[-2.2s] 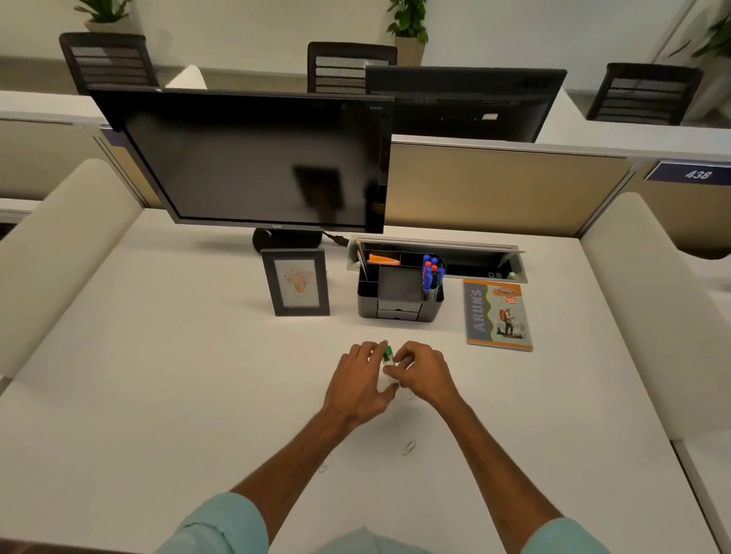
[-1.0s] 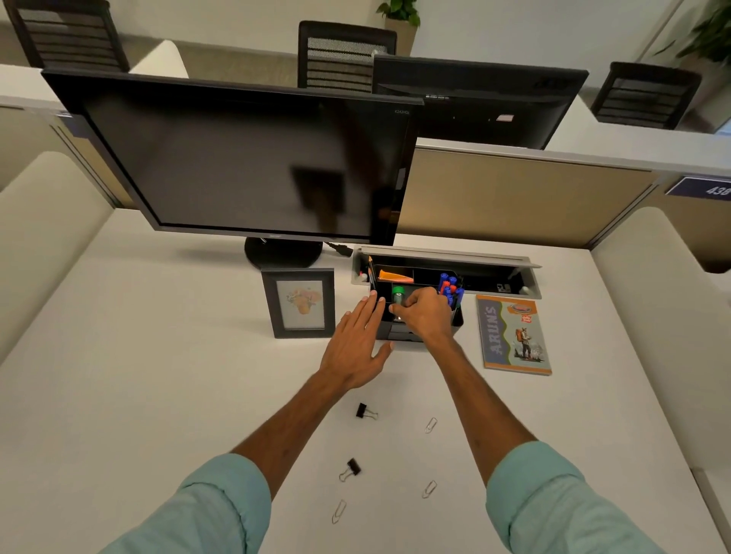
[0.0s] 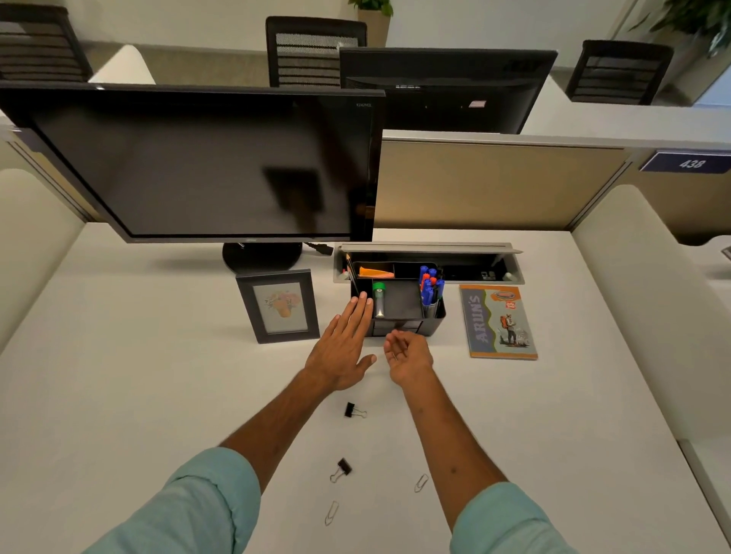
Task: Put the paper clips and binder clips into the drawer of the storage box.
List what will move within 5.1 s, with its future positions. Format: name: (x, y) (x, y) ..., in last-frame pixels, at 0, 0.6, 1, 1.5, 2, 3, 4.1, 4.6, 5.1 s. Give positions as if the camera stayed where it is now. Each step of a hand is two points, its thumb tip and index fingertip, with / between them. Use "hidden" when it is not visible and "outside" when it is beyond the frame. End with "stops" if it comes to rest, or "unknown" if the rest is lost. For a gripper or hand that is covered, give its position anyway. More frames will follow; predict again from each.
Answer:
clear upper organizer drawer: (397, 324) (397, 328) (397, 337) (399, 342) stops
black binder clip: (353, 410) (353, 410) (353, 410) (353, 410) (353, 410) (361, 398) (387, 336) hidden hidden
left hand: (379, 354)/(369, 303) (361, 368)/(366, 304) (361, 370)/(367, 303) (374, 373)/(369, 304) (360, 392)/(360, 362) (360, 407)/(359, 393) (350, 378)/(354, 364) (343, 428)/(353, 415) (339, 461)/(346, 455)
right hand: (392, 336)/(390, 333) (395, 331)/(391, 337) (394, 349)/(391, 353) (395, 357)/(393, 362) (430, 372)/(403, 381) (379, 399)/(375, 402) (395, 328)/(398, 333) (401, 350)/(396, 353) (422, 398)/(412, 399)

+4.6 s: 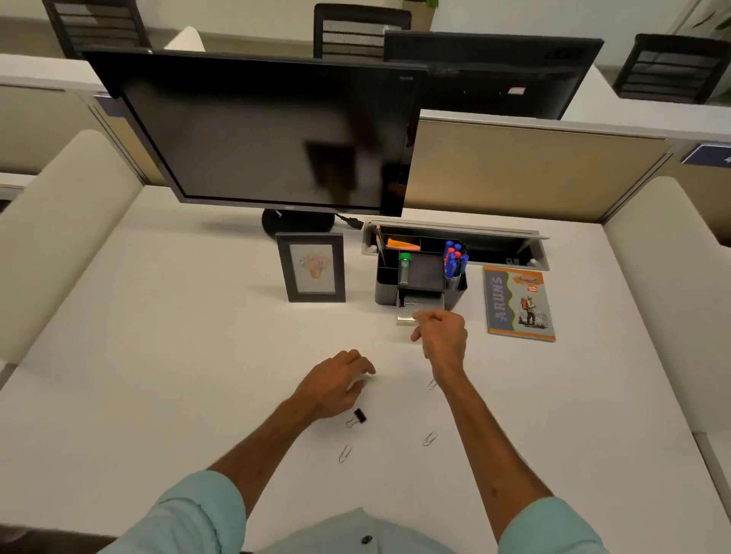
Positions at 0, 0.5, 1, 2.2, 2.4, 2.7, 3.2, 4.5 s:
black binder clip: (359, 417) (363, 412) (373, 389) (409, 311) stops
black binder clip: (505, 461) (505, 461) (505, 461) (505, 461) (505, 461) (505, 461) (504, 462) (440, 337)
left hand: (362, 381)/(371, 370) (355, 410)/(362, 405) (366, 389)/(379, 382) (386, 367)/(391, 344) (389, 368)/(396, 348) (430, 394)/(444, 373) (525, 475)/(497, 447) (430, 361)/(423, 334)
right hand: (422, 315)/(416, 317) (438, 359)/(428, 360) (413, 386)/(407, 389) (417, 309)/(420, 314) (426, 304)/(428, 312) (473, 328)/(467, 329) (548, 405)/(534, 400) (456, 338)/(456, 343)

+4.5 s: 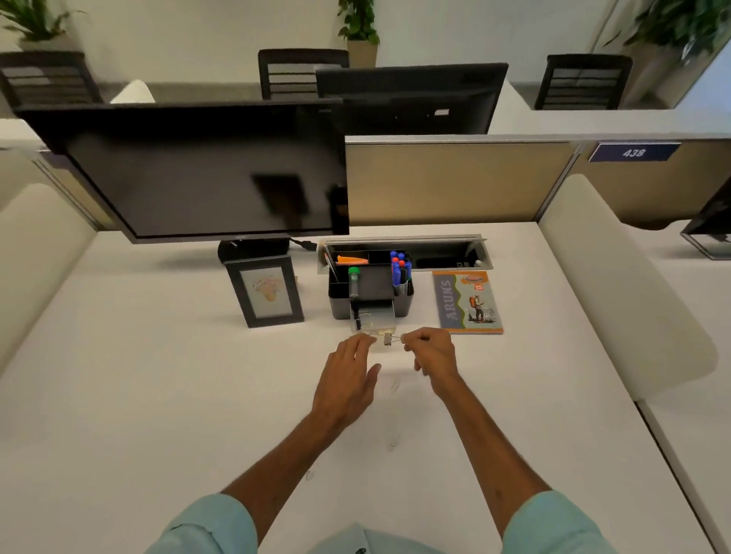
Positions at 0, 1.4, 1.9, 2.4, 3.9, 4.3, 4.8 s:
clear upper organizer drawer: (375, 320) (375, 320) (374, 309) (371, 303) stops
clear lower organizer drawer: hidden hidden (371, 310) (371, 310) (372, 324) (372, 329) (372, 331)
black binder clip: (389, 339) (372, 313) hidden hidden hidden hidden hidden
left hand: (380, 363)/(372, 339) (352, 320)/(341, 293) (352, 324)/(341, 295) (352, 329)/(340, 297) (338, 343)/(339, 297) stops
right hand: (404, 338)/(404, 343) (382, 344)/(375, 345) (379, 318)/(371, 318) (376, 310)/(372, 305) (377, 338)/(377, 329) (376, 344)/(376, 332) (386, 331)/(388, 329)

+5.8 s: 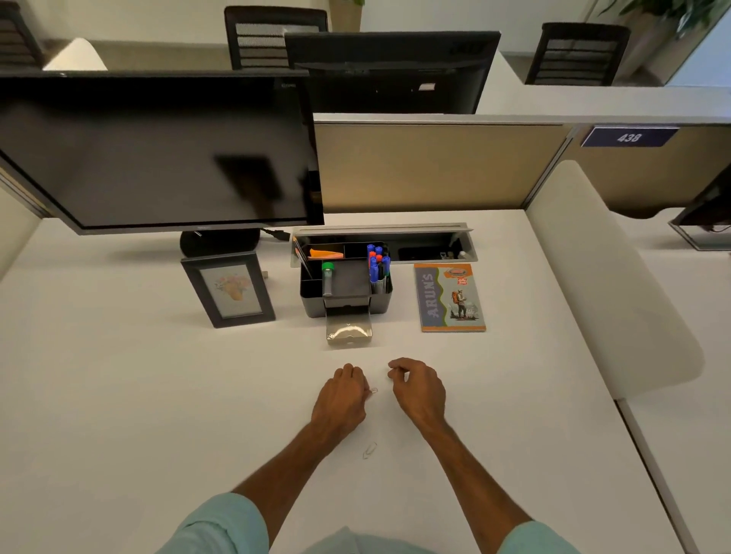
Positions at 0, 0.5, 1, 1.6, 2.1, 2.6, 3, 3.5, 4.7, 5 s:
silver paper clip: (372, 391) (353, 375) (343, 325) hidden hidden hidden hidden hidden hidden hidden
silver paper clip: (369, 451) (369, 451) (369, 451) (369, 451) (366, 447) (364, 443) (343, 397) (347, 335) hidden hidden
left hand: (366, 389)/(362, 382) (346, 377)/(347, 369) (325, 369)/(322, 346) (344, 389)/(345, 375) (375, 446)/(364, 434) (358, 434)/(354, 435) (335, 407)/(340, 392) (324, 370)/(325, 358) (272, 456)/(276, 444) (281, 482)/(271, 478)
right hand: (395, 369)/(393, 362) (355, 377)/(357, 376) (350, 319)/(350, 318) (366, 325)/(365, 325) (396, 379)/(392, 380) (385, 394)/(382, 399) (350, 398)/(350, 401) (353, 331)/(355, 332) (339, 390)/(333, 393) (329, 412)/(324, 416)

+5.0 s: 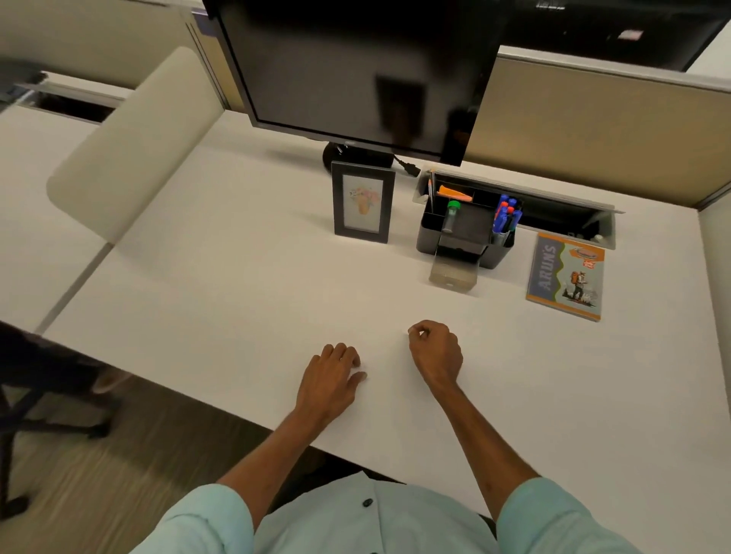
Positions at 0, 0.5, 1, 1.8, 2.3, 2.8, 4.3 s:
clear lower organizer drawer: (455, 272) (455, 272) (455, 272) (455, 272) (455, 272) (455, 272) (459, 254)
silver paper clip: hidden (371, 361) (409, 315) (456, 267) hidden hidden hidden
left hand: (362, 372)/(355, 366) (362, 359)/(363, 360) (401, 312)/(405, 311) (430, 274)/(439, 250) (428, 266)/(435, 240) (435, 263)/(436, 229) (436, 280)/(437, 229)
right hand: (419, 333)/(413, 335) (397, 346)/(394, 352) (414, 314)/(415, 319) (464, 266)/(472, 268) (464, 263)/(469, 264) (463, 298)/(458, 297) (459, 261)/(457, 254)

